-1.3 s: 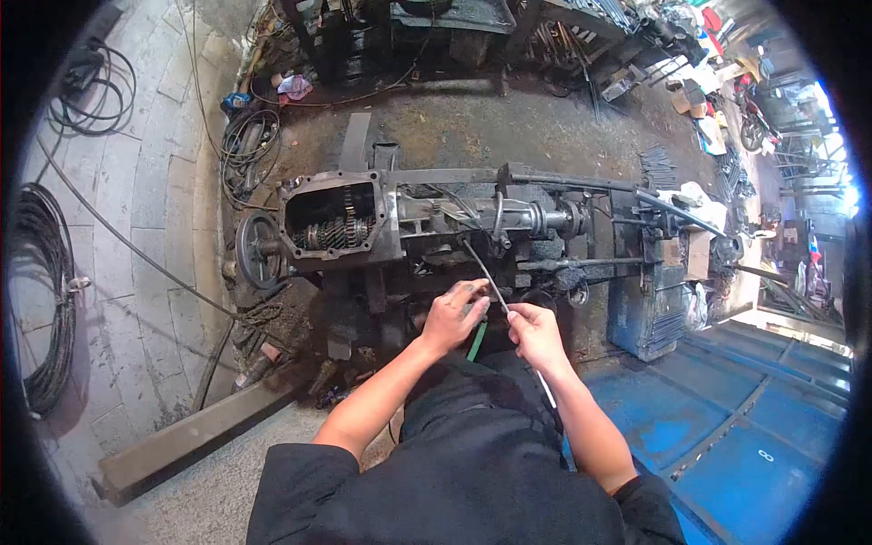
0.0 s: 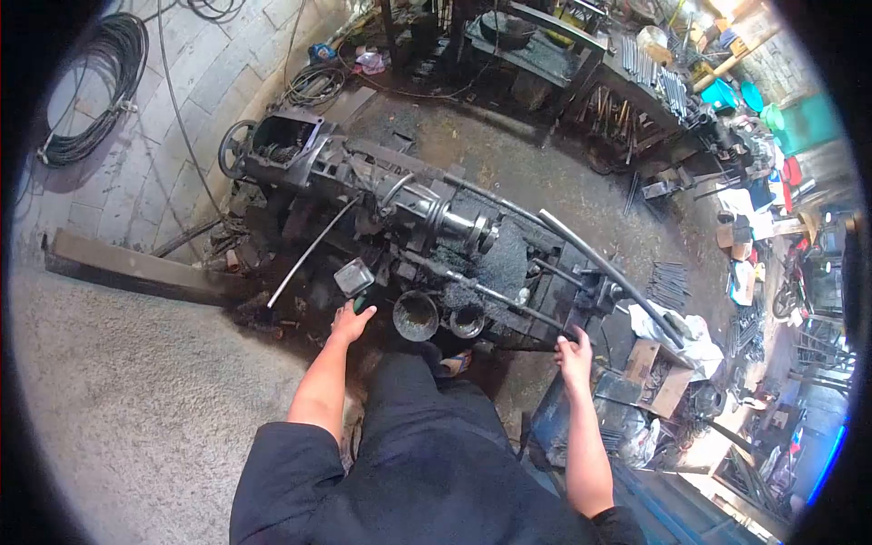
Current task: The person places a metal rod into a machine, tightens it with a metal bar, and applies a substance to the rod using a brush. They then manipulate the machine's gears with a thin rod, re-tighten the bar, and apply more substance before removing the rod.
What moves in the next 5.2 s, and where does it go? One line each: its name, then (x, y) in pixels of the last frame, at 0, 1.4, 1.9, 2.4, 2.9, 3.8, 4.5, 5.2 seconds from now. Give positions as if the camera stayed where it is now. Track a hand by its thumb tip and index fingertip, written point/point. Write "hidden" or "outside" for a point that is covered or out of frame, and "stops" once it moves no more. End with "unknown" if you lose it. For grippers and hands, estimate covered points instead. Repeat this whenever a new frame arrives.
long steel bar: (616, 274) (578, 251) (569, 247) (564, 245) (560, 243) (555, 240) (558, 240) (521, 264)
sliding vise carriage: (589, 300) (574, 286) (566, 284) (562, 282) (558, 279) (557, 277) (560, 271) (563, 265)
short metal rod workpiece: (556, 271) (539, 260) (532, 256) (530, 254) (525, 250) stops
left hand: (375, 309)/(350, 299) (461, 179)/(456, 187) (464, 179)/(457, 187) (460, 181)/(456, 189) (458, 181)/(452, 186) (461, 182)/(458, 182) (460, 184)/(455, 186) (456, 189)/(459, 185)
right hand: (560, 338)/(573, 326) (585, 275)/(598, 262) (577, 274)/(592, 258) (573, 271)/(589, 256) (569, 268)/(583, 252) (567, 267)/(579, 249) (570, 275)/(587, 244) (573, 282)/(579, 259)

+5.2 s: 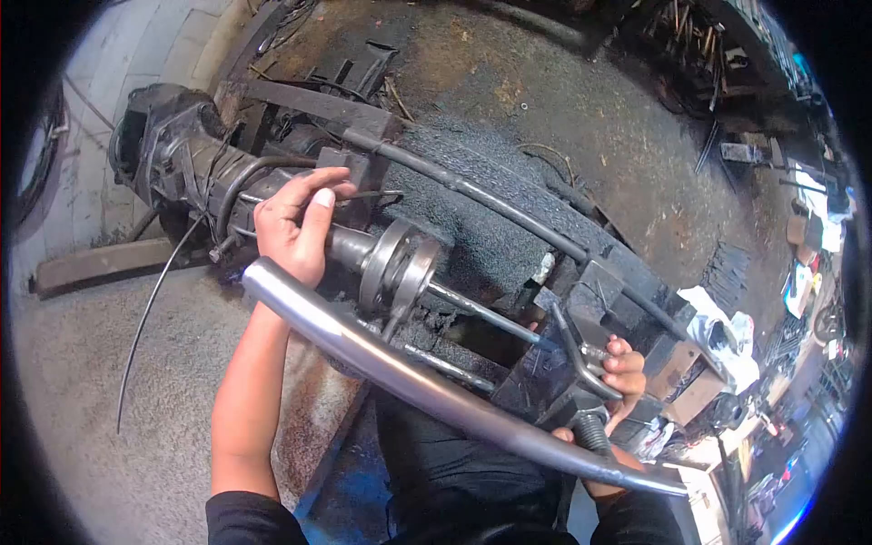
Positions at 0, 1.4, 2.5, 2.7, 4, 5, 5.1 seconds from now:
long steel bar: (443, 402) (536, 543) (585, 469) (586, 473) (572, 468) (568, 471) (563, 470)
green-handled lever: hidden (249, 406) (255, 374) stops
sliding vise carriage: (565, 371) (521, 438) stops
left hand: (324, 192)/(341, 173) (294, 432)/(288, 421) (285, 393)/(247, 367) (294, 391)/(249, 362) (292, 403)/(253, 367) (292, 398)/(259, 368) (294, 398)/(261, 367)
right hand: (557, 444)/(600, 379) outside/(579, 542) (591, 482)/(607, 439) (586, 485)/(602, 444) (575, 485)/(592, 436) stops

